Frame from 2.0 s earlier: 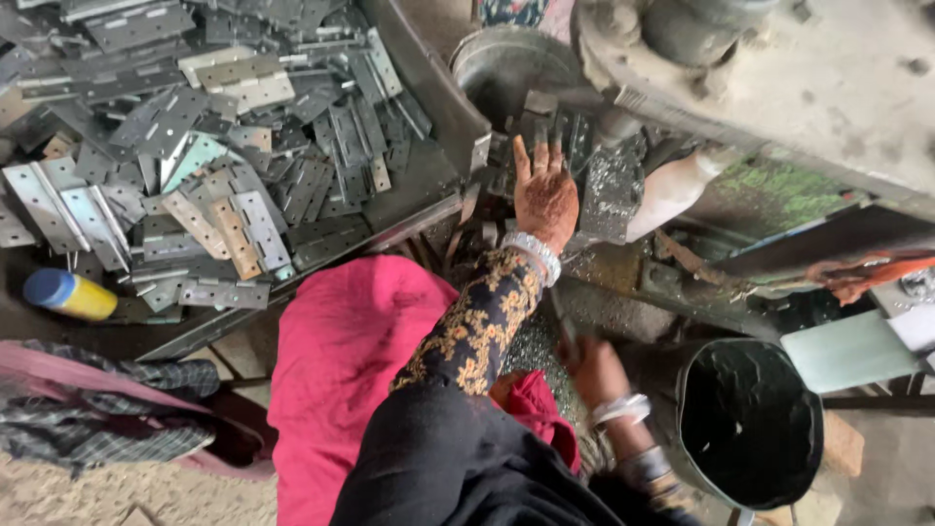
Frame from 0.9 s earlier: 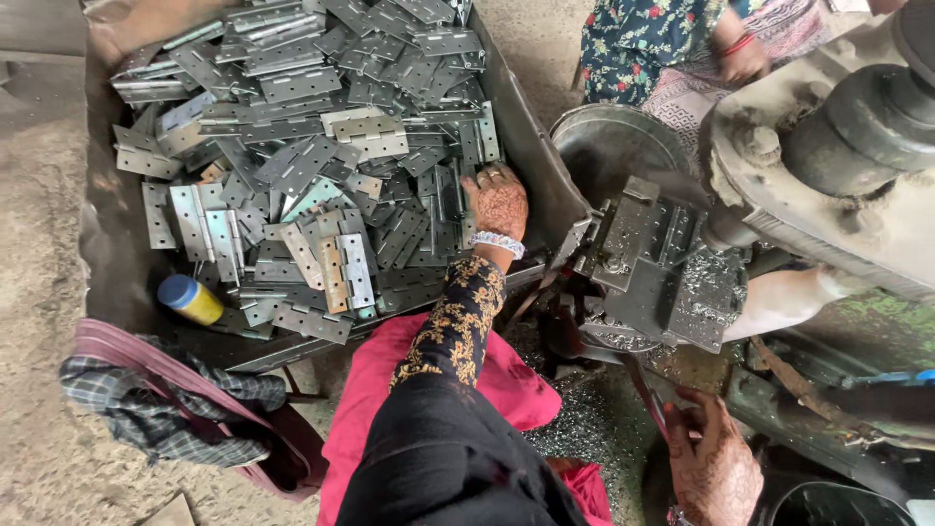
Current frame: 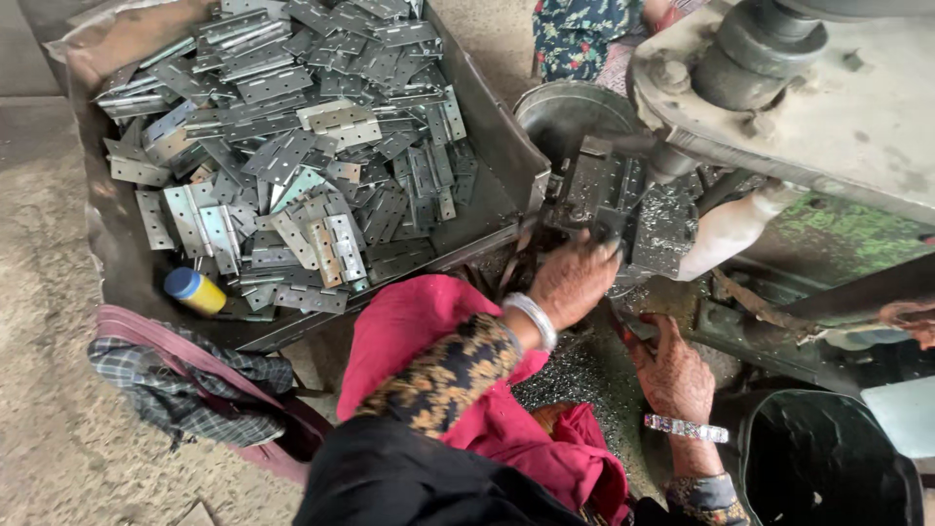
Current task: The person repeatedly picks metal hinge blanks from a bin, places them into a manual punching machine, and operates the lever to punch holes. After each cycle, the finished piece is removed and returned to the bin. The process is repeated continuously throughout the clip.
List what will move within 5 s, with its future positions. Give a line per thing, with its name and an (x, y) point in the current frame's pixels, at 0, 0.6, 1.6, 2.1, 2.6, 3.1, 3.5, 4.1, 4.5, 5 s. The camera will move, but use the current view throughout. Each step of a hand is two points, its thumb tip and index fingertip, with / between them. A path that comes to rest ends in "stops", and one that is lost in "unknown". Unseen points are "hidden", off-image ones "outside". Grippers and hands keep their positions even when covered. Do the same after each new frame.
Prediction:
metal lever with red grip: (621, 329) (626, 349) (613, 368) (618, 364) (614, 370) (613, 353) (626, 332) (620, 332) (622, 338) (617, 351)
steel hinge: (609, 234) (620, 192) (619, 179) (622, 181) (620, 175) (619, 183) (619, 183) (616, 234) (610, 221) (617, 212)
left hand: (610, 265)/(621, 246) (627, 244)/(608, 225) (621, 219)/(612, 194) (621, 218)/(613, 206) (615, 217)/(611, 203) (616, 230)/(609, 209) (631, 245)/(635, 214) (631, 259)/(595, 254) (622, 258)/(606, 233) (627, 243)/(608, 213)
right hand: (625, 336)/(647, 318) (622, 365)/(641, 348) (610, 379)/(625, 384) (604, 383)/(623, 379) (604, 385)/(622, 386) (622, 374)/(644, 356) (630, 329)/(640, 317) (630, 338)/(642, 320) (623, 341)/(636, 327) (617, 367)/(642, 354)

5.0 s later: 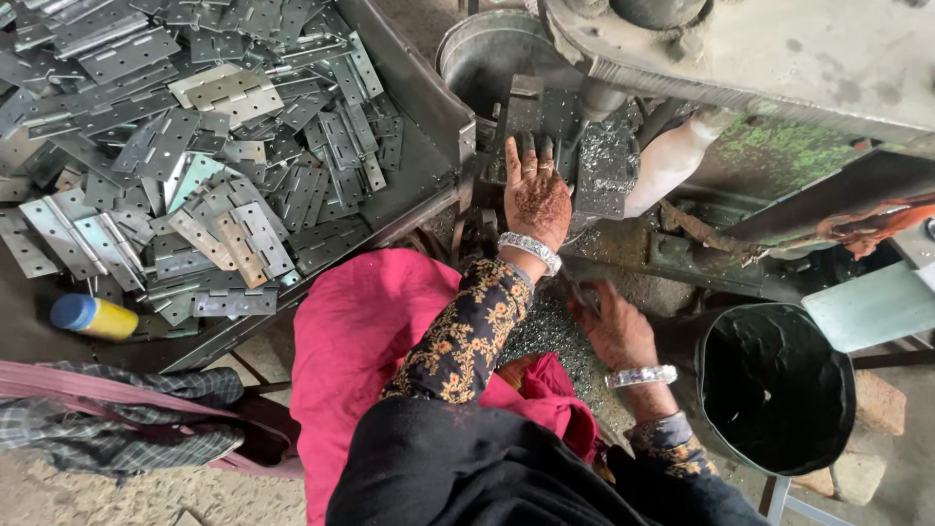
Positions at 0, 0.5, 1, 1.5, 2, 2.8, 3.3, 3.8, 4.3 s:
metal lever with red grip: (573, 295) (571, 317) (572, 320) (577, 314) (577, 296) (567, 268) (570, 272) stops
steel hinge: (557, 153) (554, 150) (556, 138) (555, 142) (560, 130) (557, 117) stops
steel hinge: hidden hidden hidden hidden hidden (347, 119) (354, 128) (400, 155) (398, 155)
left hand: (570, 185)/(548, 156) (563, 202)/(544, 178) (557, 182)/(553, 154) (550, 185)/(543, 166) (555, 171)/(547, 156) (371, 128)/(351, 113) (370, 136)/(353, 126) (394, 168)/(388, 161) (393, 162)/(381, 149)
right hand: (574, 311)/(596, 294) (564, 332)/(580, 327) (564, 332)/(585, 332) (566, 322)/(581, 317) (574, 319)/(592, 315) (586, 270)/(598, 246) (582, 272)/(595, 261) (581, 283)/(591, 268) (578, 283)/(590, 269)

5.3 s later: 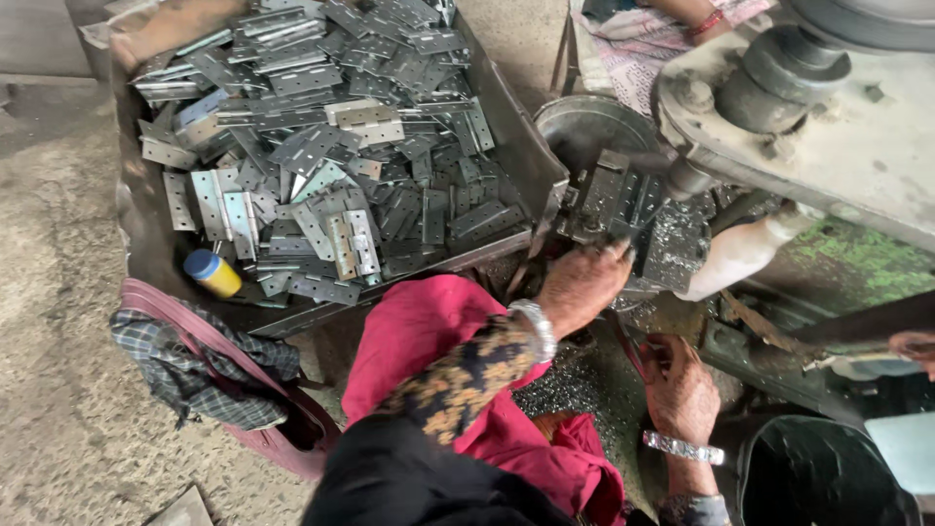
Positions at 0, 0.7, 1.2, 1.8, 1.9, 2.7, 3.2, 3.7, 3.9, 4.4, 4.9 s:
metal lever with red grip: (628, 348) (621, 375) (616, 388) (624, 368) (628, 365) (632, 348) (629, 345) (628, 344) (627, 343) (625, 342) (615, 388)
steel hinge: (625, 241) (642, 197) (643, 194) (639, 205) (641, 202) (640, 202) (624, 244) (621, 236) (621, 235) (627, 224) (631, 229)
left hand: (614, 271)/(624, 260) (634, 264)/(616, 242) (628, 256)/(621, 234) (628, 242)/(622, 229) (633, 237)/(627, 221) (646, 260)/(653, 238) (627, 276)/(612, 250) (626, 274)/(613, 246) (626, 272)/(614, 244) stops
right hand: (642, 351)/(654, 341) (612, 388)/(632, 386) (607, 391)/(626, 391) (623, 385)/(636, 373) (629, 390)/(636, 375) (643, 345)/(660, 323) (637, 345)/(655, 327) (632, 346)/(654, 328) (632, 347)/(654, 329) (628, 348)/(648, 330) (601, 395)/(620, 392)

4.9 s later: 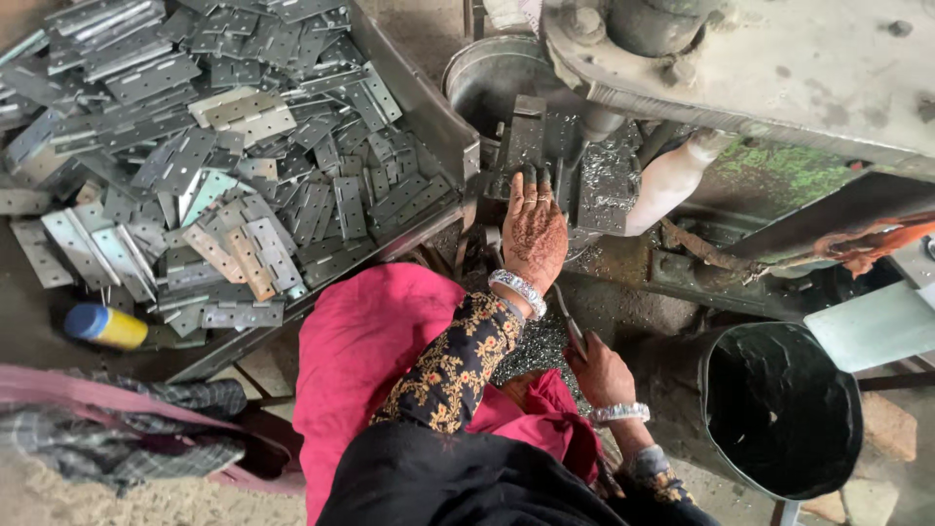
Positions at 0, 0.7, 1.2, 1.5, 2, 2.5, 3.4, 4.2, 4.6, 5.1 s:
metal lever with red grip: (574, 336) (582, 314) (572, 327) (576, 321) (572, 289) (571, 292) (594, 331) (594, 331) (594, 331) (576, 300)
steel hinge: (560, 172) (562, 149) (564, 139) (558, 141) (558, 141) (558, 141) (558, 141) (558, 141) hidden hidden
steel hinge: (397, 199) (397, 199) (397, 199) (397, 199) (394, 173) (498, 209) (597, 260) (582, 265) (559, 166) (559, 142)
left hand: (566, 213)/(546, 186) (561, 196)/(551, 185) (567, 179)/(555, 159) (514, 213)/(509, 197) (408, 176)/(405, 171) (493, 216)/(485, 208) (599, 269)/(581, 244) (572, 263)/(561, 243) (560, 228)/(543, 205) (564, 207)/(549, 192)
right hand: (562, 347)/(580, 339) (575, 333)/(592, 317) (573, 335)/(587, 318) (583, 332)/(601, 298) (587, 281)/(603, 255) (586, 286)/(597, 258) (608, 283)/(603, 270) (620, 284)/(622, 253) (590, 300)/(607, 270) (581, 312)/(601, 286)

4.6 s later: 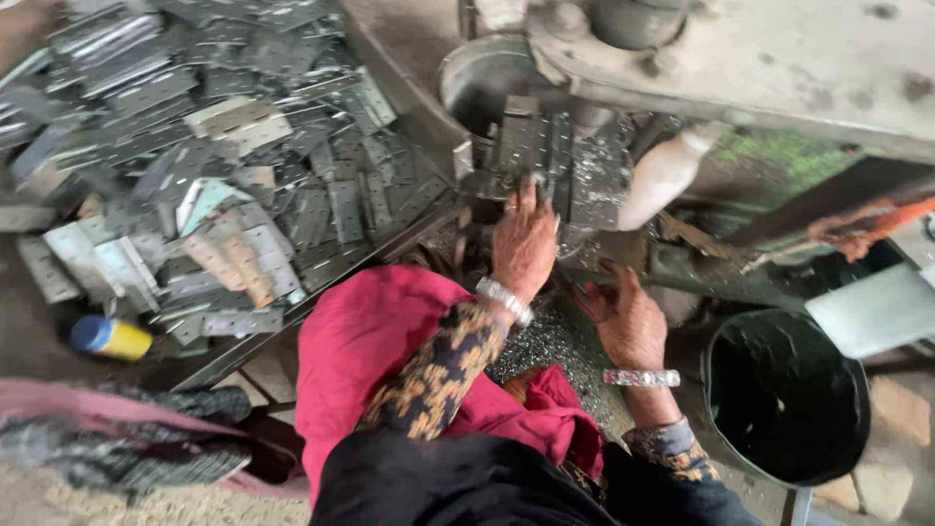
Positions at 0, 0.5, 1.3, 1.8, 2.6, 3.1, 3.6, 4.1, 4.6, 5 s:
metal lever with red grip: (576, 297) (570, 290) (571, 320) (576, 298) (562, 291) (559, 287) (561, 291) (571, 291) (576, 304) (572, 300)
steel hinge: (552, 158) (552, 134) (552, 133) (552, 139) (550, 140) (550, 182) (549, 173) (547, 176) (548, 172) (548, 153)
left hand: (556, 220)/(538, 198) (560, 199)/(544, 185) (552, 197)/(545, 181) (555, 174)/(548, 163) (561, 203)/(561, 180) (553, 229)/(542, 203) (547, 212)/(552, 185) (560, 212)/(532, 182) (548, 220)/(534, 201) (552, 203)/(542, 189)
right hand: (588, 291)/(604, 261) (580, 304)/(600, 277) (572, 335)/(593, 314) (579, 327)/(597, 306) (585, 283)/(604, 249) (584, 285)/(596, 252) (583, 286)/(597, 255) (581, 298)/(601, 270) (575, 325)/(595, 307) (579, 329)/(597, 308)

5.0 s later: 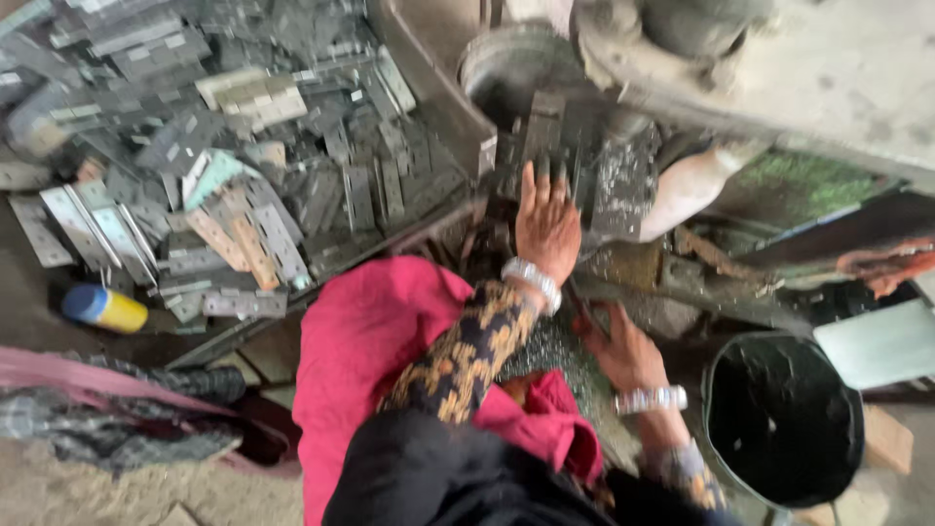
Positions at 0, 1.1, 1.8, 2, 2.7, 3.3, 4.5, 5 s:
metal lever with red grip: (584, 311) (580, 338) (596, 315) stops
steel hinge: (437, 187) (437, 187) (423, 185) (434, 187) (601, 258) (595, 293) (602, 294) (574, 154)
left hand: (575, 210)/(564, 194) (573, 183)/(569, 165) (428, 172)/(424, 164) (426, 176)/(424, 167) (615, 269)/(605, 228) (604, 282)/(599, 259) (597, 275)/(593, 256) (573, 208)/(558, 181)
right hand: (587, 340)/(606, 320) (564, 353)/(587, 340) (601, 289)/(622, 264) (602, 287)/(623, 264) (594, 307)/(622, 258) (605, 305)/(620, 264) (636, 308)/(631, 271) (603, 320)/(621, 279)

